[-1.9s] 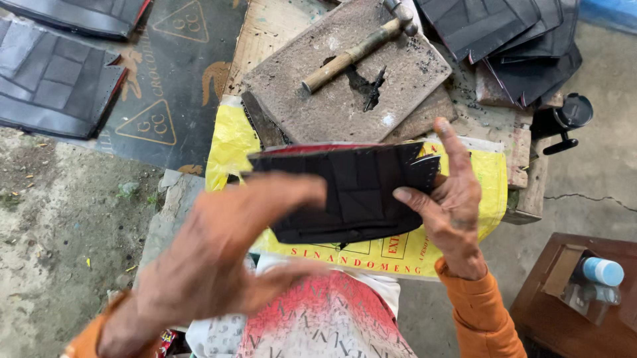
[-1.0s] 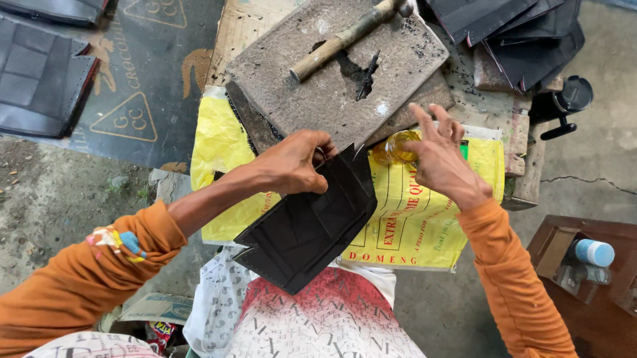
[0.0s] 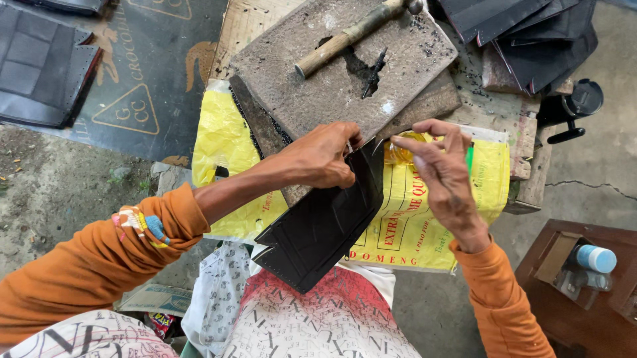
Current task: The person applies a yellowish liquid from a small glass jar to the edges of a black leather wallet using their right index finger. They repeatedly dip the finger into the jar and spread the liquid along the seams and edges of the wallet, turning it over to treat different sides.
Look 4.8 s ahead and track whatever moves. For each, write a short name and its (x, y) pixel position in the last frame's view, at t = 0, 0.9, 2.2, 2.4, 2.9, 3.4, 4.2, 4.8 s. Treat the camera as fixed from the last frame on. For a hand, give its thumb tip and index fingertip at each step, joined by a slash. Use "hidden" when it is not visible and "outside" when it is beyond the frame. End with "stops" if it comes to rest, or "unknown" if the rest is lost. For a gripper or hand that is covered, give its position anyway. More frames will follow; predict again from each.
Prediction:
right hand: (417, 158)/(398, 145) (415, 165)/(386, 164) (394, 194)/(388, 143) (396, 198)/(386, 147) (391, 200)/(385, 149) (422, 172)/(393, 140) (446, 163)/(421, 162) (445, 158)/(422, 162)

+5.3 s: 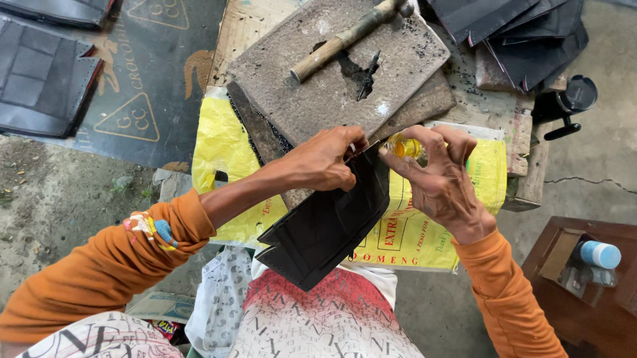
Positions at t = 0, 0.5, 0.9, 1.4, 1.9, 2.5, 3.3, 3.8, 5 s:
black leather wallet: (326, 219) (326, 214) (325, 213) (324, 208) (321, 212) (321, 219) (321, 210) (323, 206) (313, 226)
left hand: (348, 181)/(359, 154) (347, 179)/(360, 149) (347, 178)/(361, 148) (343, 173)/(354, 141) (334, 179)/(361, 159) (334, 186)/(361, 170) (341, 177)/(362, 160) (342, 174)/(355, 154) (335, 188)/(362, 182)
right hand: (411, 165)/(382, 155) (391, 181)/(385, 137) (388, 185)/(379, 138) (415, 187)/(402, 154) (426, 169)/(403, 152) (440, 161)/(415, 161) (409, 175)/(378, 150) (409, 172)/(378, 149) (417, 184)/(390, 161)

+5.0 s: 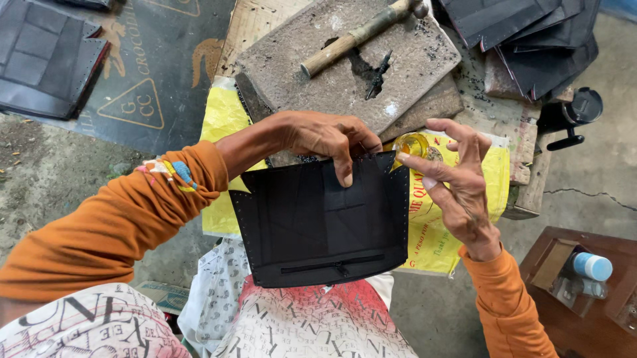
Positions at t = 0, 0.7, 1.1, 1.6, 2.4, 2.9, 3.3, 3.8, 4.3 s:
right hand: (429, 185)/(404, 160) (427, 185)/(402, 166) (425, 185)/(400, 168) (424, 197)/(398, 179) (448, 163)/(427, 163) (442, 167)/(422, 166) (416, 179)/(390, 176) (425, 169)/(405, 164) (415, 184)/(388, 178)

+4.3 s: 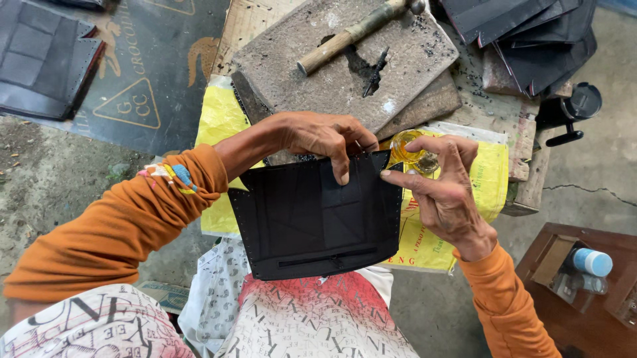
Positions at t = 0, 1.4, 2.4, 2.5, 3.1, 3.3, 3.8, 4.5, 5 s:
black leather wallet: (317, 216) (317, 216) (318, 216) (318, 215) (318, 215) (319, 215) (320, 217) (319, 217) (316, 200)
left hand: (342, 182)/(369, 177) (342, 182)/(369, 177) (343, 183)/(369, 178) (342, 181)/(370, 177) (343, 182)/(370, 178) (344, 182)/(371, 178) (343, 183)/(369, 178) (343, 189)/(369, 184) (344, 174)/(357, 157)
right hand: (414, 181)/(386, 176) (432, 165)/(413, 161) (413, 175)/(391, 174) (417, 174)/(394, 170) (429, 172)/(405, 167) (412, 179)/(388, 178) (420, 165)/(397, 155) (423, 173)/(399, 178) (445, 180)/(426, 147)

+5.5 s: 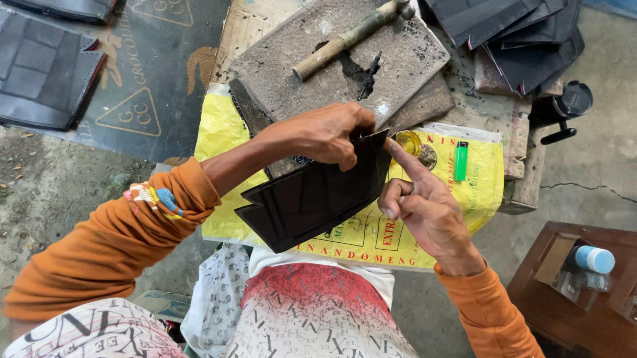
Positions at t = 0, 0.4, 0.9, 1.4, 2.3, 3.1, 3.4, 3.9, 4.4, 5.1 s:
black leather wallet: (317, 194) (317, 195) (314, 194) (313, 203) (296, 157) (279, 156) (257, 150) (272, 151) (298, 149) (303, 150)
left hand: (344, 165)/(361, 147) (342, 170)/(359, 152) (337, 167)/(348, 150) (333, 178)/(348, 163) (315, 219)/(317, 196) (318, 203)/(312, 183) (298, 191)/(278, 165) (308, 190)/(291, 163) (323, 185)/(318, 163) (329, 186)/(321, 163)
right hand: (404, 205)/(390, 145) (421, 189)/(397, 136) (470, 151)/(492, 99) (371, 200)/(426, 120) (368, 164)/(438, 114) (345, 171)/(389, 126) (427, 150)/(402, 133) (437, 151)/(408, 143) (403, 147)/(412, 132) (379, 149)/(392, 120)

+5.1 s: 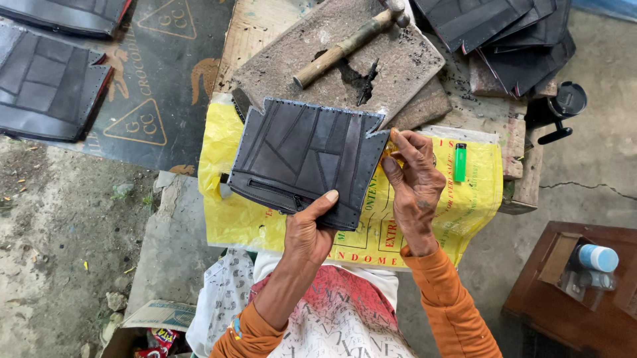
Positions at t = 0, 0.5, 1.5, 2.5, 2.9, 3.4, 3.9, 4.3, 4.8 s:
black leather wallet: (307, 162) (309, 164) (304, 159) (306, 152) (305, 151) (308, 150) (306, 149) (303, 149) (299, 148)
left hand: (332, 197)/(323, 174) (333, 197)/(327, 177) (330, 187)/(328, 174) (333, 178)/(328, 164) (332, 179)/(327, 162) (337, 179)/(329, 159) (333, 175)/(328, 161) (329, 173)/(328, 164) (327, 175)/(324, 163)
right hand: (381, 161)/(393, 134) (395, 156)/(390, 140) (388, 181)/(369, 177) (394, 179)/(390, 165) (382, 185)/(374, 166) (386, 183)/(380, 162) (381, 193)/(369, 185) (383, 198)/(365, 196) (441, 167)/(420, 165)

